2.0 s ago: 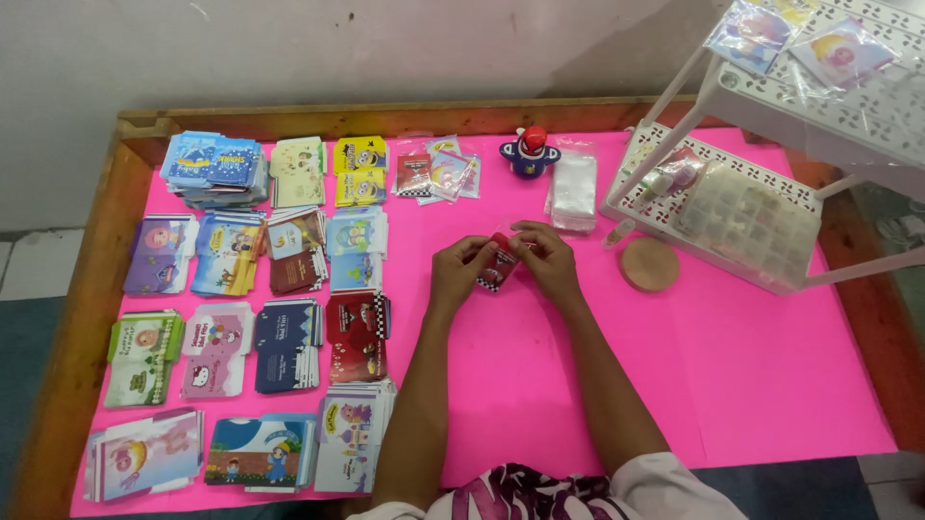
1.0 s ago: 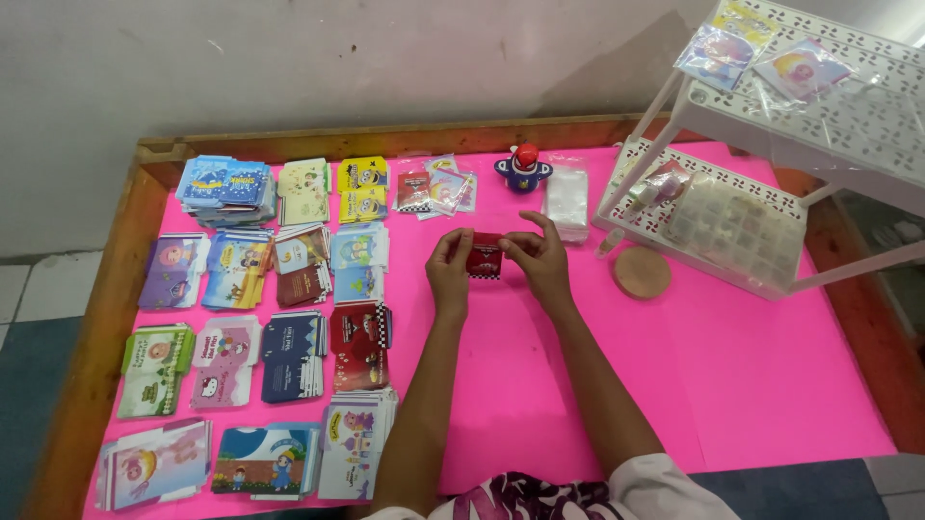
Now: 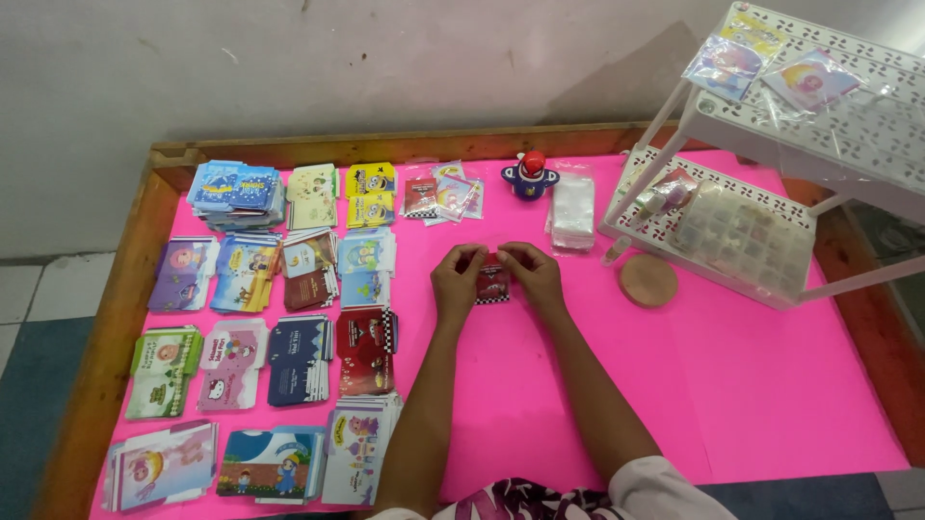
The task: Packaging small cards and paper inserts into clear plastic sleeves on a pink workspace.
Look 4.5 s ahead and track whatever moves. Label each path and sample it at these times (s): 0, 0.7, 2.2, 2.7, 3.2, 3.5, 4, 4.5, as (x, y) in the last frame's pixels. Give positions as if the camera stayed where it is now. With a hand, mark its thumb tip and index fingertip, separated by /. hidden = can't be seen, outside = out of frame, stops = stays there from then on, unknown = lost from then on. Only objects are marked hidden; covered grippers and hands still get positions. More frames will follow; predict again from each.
red card in clear sleeve: (493, 279) (488, 270) (434, 187) (437, 190) (444, 181) stops
red card with white back: (366, 351) (366, 351) (366, 351) (366, 351) (366, 351) (366, 351) (378, 333) (387, 329)
left hand: (488, 254)/(484, 250) (474, 250)/(475, 247) (428, 248)/(428, 243) (431, 246)/(433, 243) (461, 253)/(459, 244) (447, 277)/(449, 269) (367, 333)/(359, 319) (374, 325)/(351, 297)
right hand: (495, 258)/(496, 250) (498, 259)/(500, 254) (441, 214)/(449, 204) (445, 207)/(449, 201) (454, 255)/(457, 249) (417, 297)/(418, 291) (386, 324)/(400, 302) (401, 314)/(405, 305)

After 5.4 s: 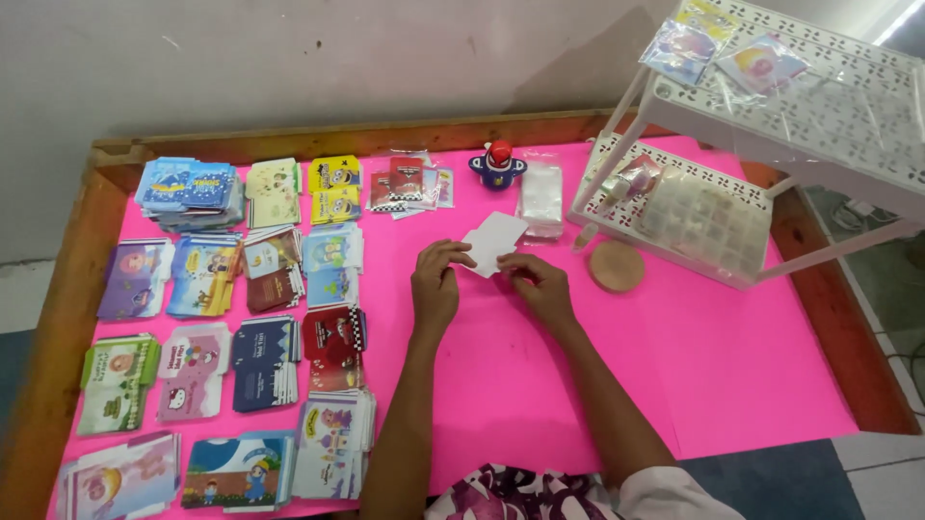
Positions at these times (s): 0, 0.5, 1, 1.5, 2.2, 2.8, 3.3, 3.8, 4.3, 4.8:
red card with white back: (493, 243) (490, 236) (479, 249) (480, 256) stops
left hand: (447, 272)/(474, 267) (474, 264)/(478, 247) (448, 251)/(439, 232) (459, 264)/(452, 243) (461, 265)/(453, 244) (468, 286)/(458, 259) (462, 281)/(455, 254) (463, 286)/(454, 253) (461, 285)/(452, 252) (476, 284)/(452, 250)
right hand: (511, 279)/(501, 267) (504, 272)/(490, 257) (473, 284)/(471, 262) (471, 287)/(471, 277) (469, 284)/(472, 277) (474, 280)/(472, 272) (474, 284)/(474, 259) (475, 285)/(476, 254) (487, 283)/(487, 252) (490, 284)/(488, 255)

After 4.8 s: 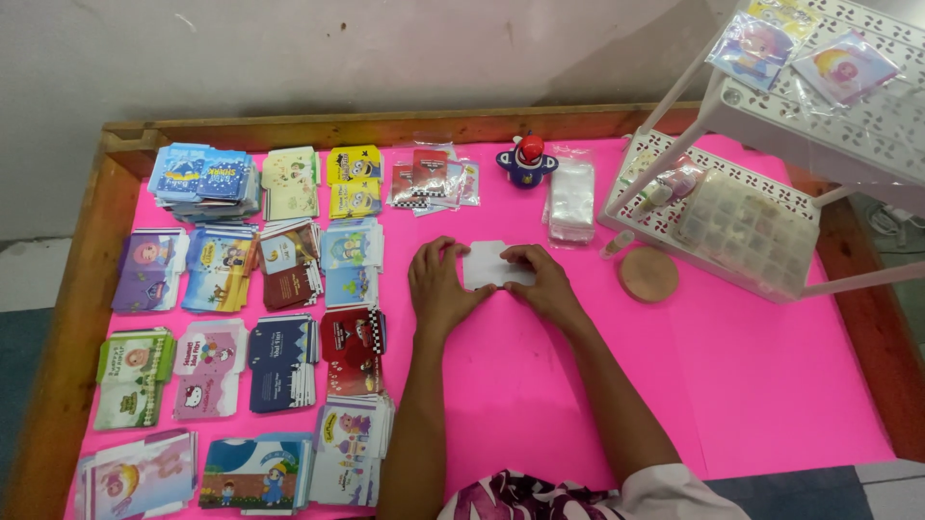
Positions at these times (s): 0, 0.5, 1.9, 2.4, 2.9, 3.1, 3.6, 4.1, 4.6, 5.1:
left hand: (491, 289)/(466, 253) (479, 290)/(465, 256) (461, 267)/(467, 244) (472, 279)/(479, 257) (472, 262)/(460, 238) (473, 264)/(463, 241) (482, 277)/(482, 270) (485, 296)/(485, 283) (484, 293)/(479, 292) (482, 288)/(479, 284)
right hand: (505, 289)/(504, 260) (504, 287)/(503, 258) (508, 285)/(489, 278) (515, 278)/(507, 264) (511, 279)/(509, 271) (512, 282)/(508, 270) (509, 298)/(506, 278) (511, 290)/(507, 280) (512, 291)/(509, 285) (509, 287)/(510, 275)

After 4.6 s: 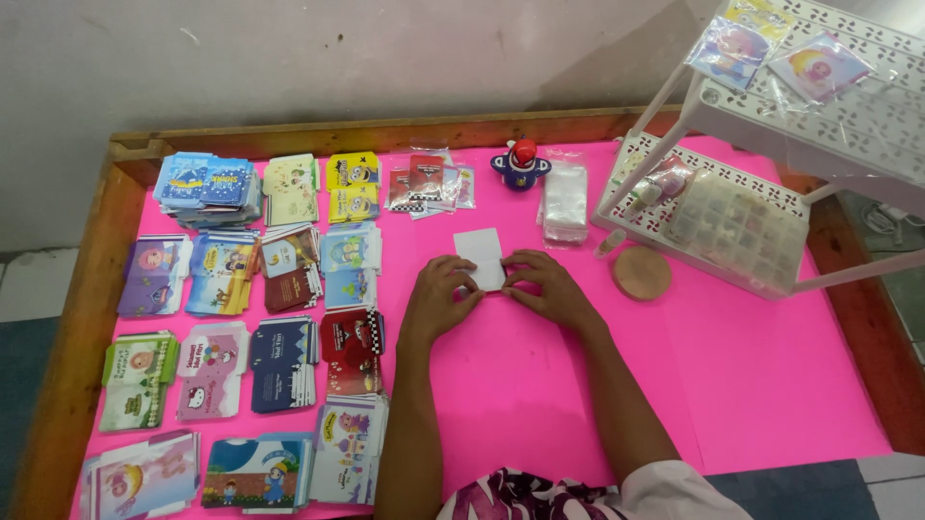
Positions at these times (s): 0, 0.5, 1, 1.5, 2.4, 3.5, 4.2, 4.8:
left hand: (479, 295)/(474, 294) (478, 290)/(474, 286) (474, 294)/(480, 278) (473, 297)/(477, 276) (487, 321)/(488, 295) (491, 313)/(488, 288) (484, 291)/(477, 285) (482, 288)/(479, 279)
right hand: (507, 293)/(504, 287) (504, 289)/(505, 277) (490, 291)/(501, 261) (495, 287)/(512, 249) (493, 299)/(487, 288) (517, 285)/(506, 276) (516, 273)/(528, 255) (513, 276)/(529, 258)

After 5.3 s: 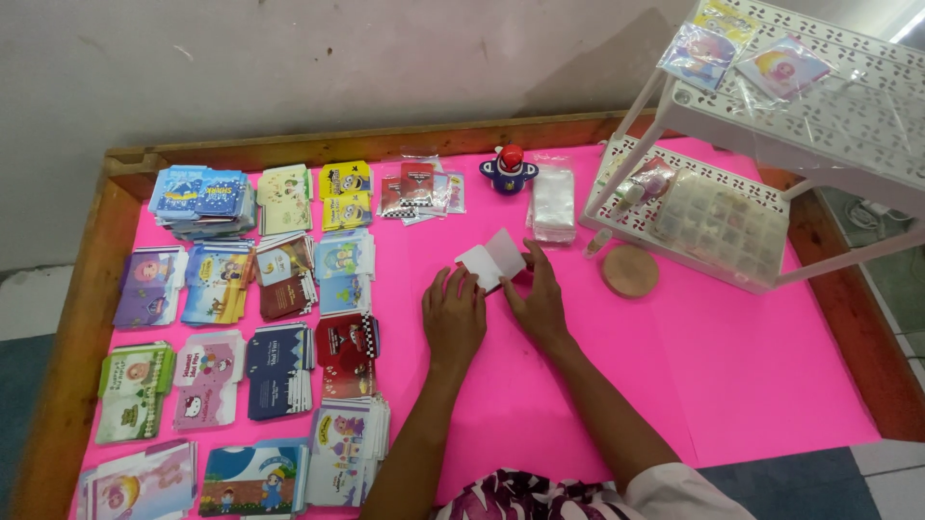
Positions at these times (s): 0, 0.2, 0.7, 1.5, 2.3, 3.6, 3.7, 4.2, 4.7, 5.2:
red card with white back: (491, 261) (479, 271) (479, 271) (489, 295) (492, 291) (492, 292) (491, 292) (492, 298) (492, 308) (485, 291)
left hand: (480, 290)/(475, 279) (472, 288)/(472, 274) (474, 290)/(461, 265) (481, 294)/(477, 283) (476, 292)/(475, 281) (475, 292)/(476, 278) (476, 293)/(475, 274) (479, 295)/(472, 278) (484, 293)/(478, 292) (466, 277)/(461, 276)
right hand: (504, 280)/(526, 241) (501, 291)/(504, 249) (505, 295)/(492, 257) (495, 287)/(483, 278) (528, 274)/(506, 277) (495, 294)/(504, 269) (495, 293)/(503, 279) (494, 302)/(499, 270) (493, 295)/(492, 290) (506, 282)/(504, 277)

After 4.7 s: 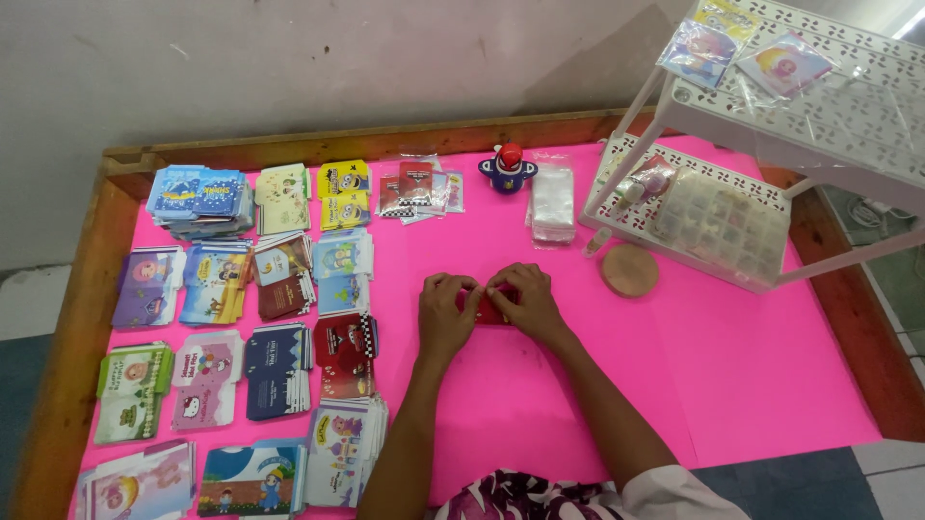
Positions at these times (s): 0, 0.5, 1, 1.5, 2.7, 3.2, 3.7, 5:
red card with white back: (488, 306) (481, 289) (461, 269) (474, 278) (484, 292) (476, 281) (467, 279) (473, 285)
small white glue stick: (596, 243) (596, 243) (596, 243) (596, 243) (598, 240) (512, 267) (502, 283) (500, 277)
left hand: (480, 291)/(475, 290) (461, 276)/(457, 274) (460, 279)/(454, 281) (471, 279)/(433, 253) (470, 282)/(469, 269) (466, 277)/(472, 285) (470, 289)/(471, 267) (478, 285)/(474, 279)
right hand: (489, 293)/(488, 288) (502, 280)/(500, 274) (476, 303)/(467, 291) (493, 284)/(493, 268) (578, 244)/(612, 235) (502, 274)/(517, 261) (489, 289)/(496, 275) (492, 293)/(500, 268)

